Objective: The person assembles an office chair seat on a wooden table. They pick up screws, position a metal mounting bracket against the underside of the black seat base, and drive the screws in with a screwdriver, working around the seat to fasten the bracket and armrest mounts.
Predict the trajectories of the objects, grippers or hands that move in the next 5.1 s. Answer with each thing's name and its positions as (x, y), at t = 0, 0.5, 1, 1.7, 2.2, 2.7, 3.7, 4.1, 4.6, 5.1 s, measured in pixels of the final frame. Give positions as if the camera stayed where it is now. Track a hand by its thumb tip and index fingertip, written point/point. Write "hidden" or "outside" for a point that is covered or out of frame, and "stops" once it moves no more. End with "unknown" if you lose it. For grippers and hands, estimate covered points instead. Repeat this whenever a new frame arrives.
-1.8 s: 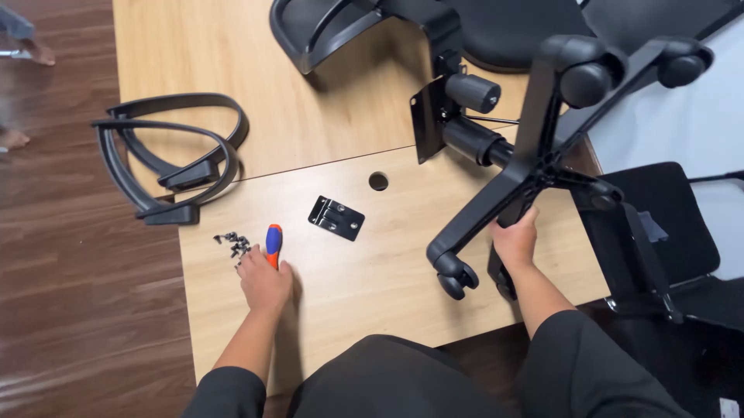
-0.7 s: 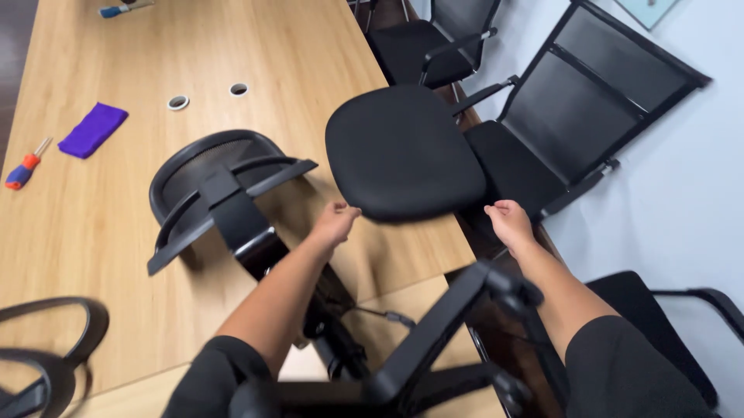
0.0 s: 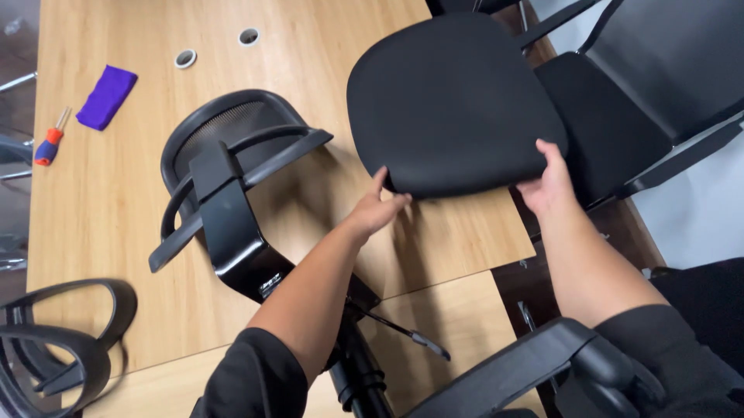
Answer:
black chair seat: (453, 104) (495, 86) (335, 260) outside outside outside outside outside outside outside
left hand: (408, 200)/(380, 171) (372, 155)/(397, 163) (32, 174)/(196, 110) outside outside outside outside outside outside outside
right hand: (538, 142)/(526, 144) (574, 91)/(611, 73) outside outside outside outside outside outside outside outside

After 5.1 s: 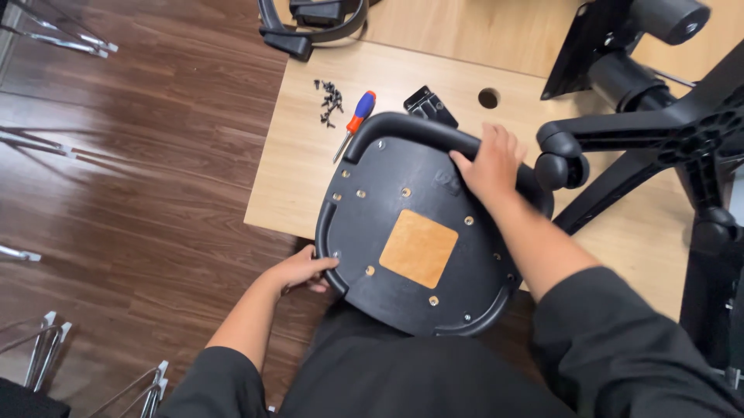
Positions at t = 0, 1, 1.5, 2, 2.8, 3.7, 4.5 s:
orange and blue screwdriver: (355, 123) (355, 123) (338, 122) (319, 119) (370, 194) (403, 196) (401, 206)
black metal mounting bracket: (430, 108) (430, 108) (413, 100) (426, 80) (360, 199) (353, 198) (322, 199)
left hand: (335, 259)/(328, 255) (318, 138)/(311, 139) (324, 131)/(324, 130) (304, 127)/(307, 128) (348, 203)/(347, 200) (339, 195)/(325, 182) (306, 194)/(300, 185)
right hand: (453, 157)/(482, 124) (426, 108)/(440, 98) (411, 122)/(435, 96) (429, 87)/(436, 78) (379, 196)/(384, 182) (405, 167)/(402, 170) (390, 170)/(389, 173)

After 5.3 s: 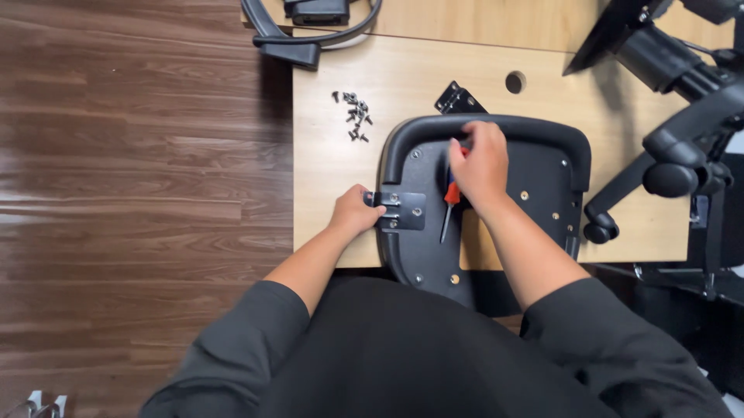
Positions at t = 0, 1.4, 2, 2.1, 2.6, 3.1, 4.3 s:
orange and blue screwdriver: (452, 194) (394, 195) stops
black metal mounting bracket: (398, 210) (385, 201) (393, 208) (394, 212) stops
small black screw: hidden (349, 95) (386, 152) (392, 162) (426, 213) (414, 218) hidden
right hand: (453, 141)/(471, 130) (351, 95)/(351, 91) (424, 150)/(431, 136) (439, 177)/(440, 169) (429, 217)/(431, 212) (412, 225)/(418, 220) (409, 222)/(421, 219)

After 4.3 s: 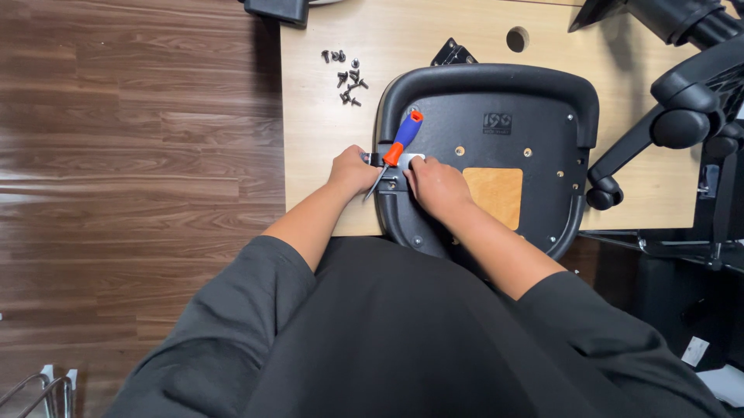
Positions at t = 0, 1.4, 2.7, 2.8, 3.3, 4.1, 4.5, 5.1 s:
orange and blue screwdriver: (394, 154) (393, 153) (444, 154) (443, 155) (444, 156) (445, 159) (438, 162) (432, 164)
right hand: (407, 173)/(420, 171) (390, 125)/(419, 105) (457, 150)/(466, 123) (456, 151)/(466, 123) (458, 153)/(468, 126) (458, 158)/(465, 133) (448, 166)/(449, 142) (428, 164)/(449, 153)

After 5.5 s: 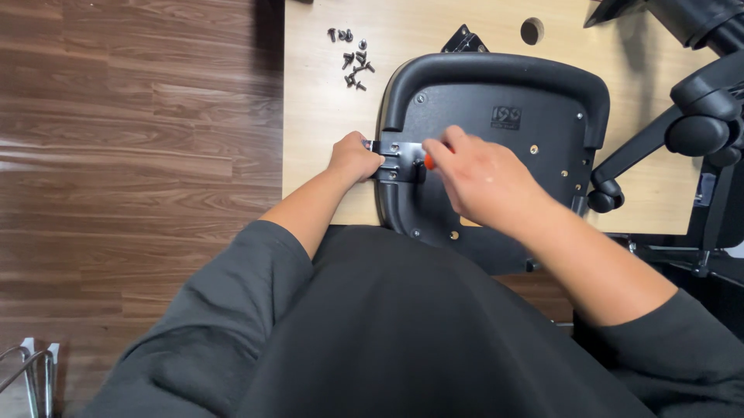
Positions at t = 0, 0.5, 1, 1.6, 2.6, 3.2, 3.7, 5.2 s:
right hand: (435, 175)/(424, 145) (436, 166)/(445, 140) (435, 154)/(459, 142) (427, 167)/(445, 147) (425, 181)/(423, 162) (421, 182)/(421, 151) (444, 151)/(478, 151) (432, 170)/(448, 156)

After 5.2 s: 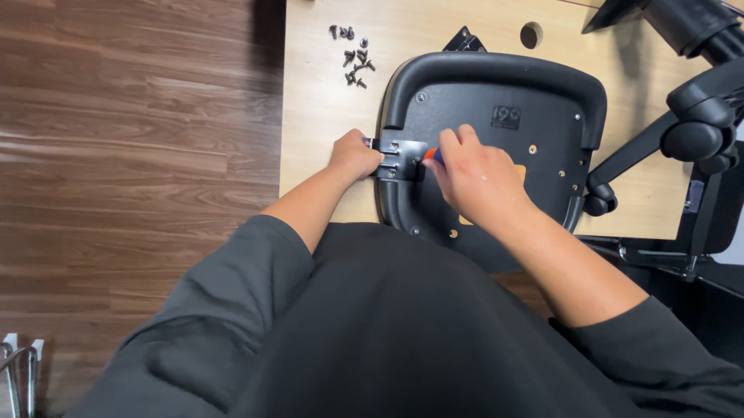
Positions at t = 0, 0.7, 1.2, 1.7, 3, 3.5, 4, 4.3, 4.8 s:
orange and blue screwdriver: (432, 156) (432, 155) (431, 161) (426, 157) (489, 190) (495, 195) (496, 154) (498, 162) (498, 162)
black metal mounting bracket: (398, 159) (396, 159) (397, 159) (395, 159) (426, 149) stops
small black screw: (416, 161) (416, 161) (417, 163) (415, 162) (441, 152) stops
left hand: (377, 158)/(365, 149) (378, 155)/(366, 147) (380, 155)/(368, 147) (380, 154)/(368, 146) (360, 81)/(352, 71) (342, 66)/(341, 62) (415, 136)/(417, 124) stops
right hand: (432, 168)/(449, 154) (428, 164)/(449, 155) (430, 169)/(455, 161) (422, 165)/(445, 154) (495, 188)/(519, 188) (506, 196)/(522, 198) (513, 153)/(529, 156) (517, 160)/(529, 164) (515, 160)/(528, 164)

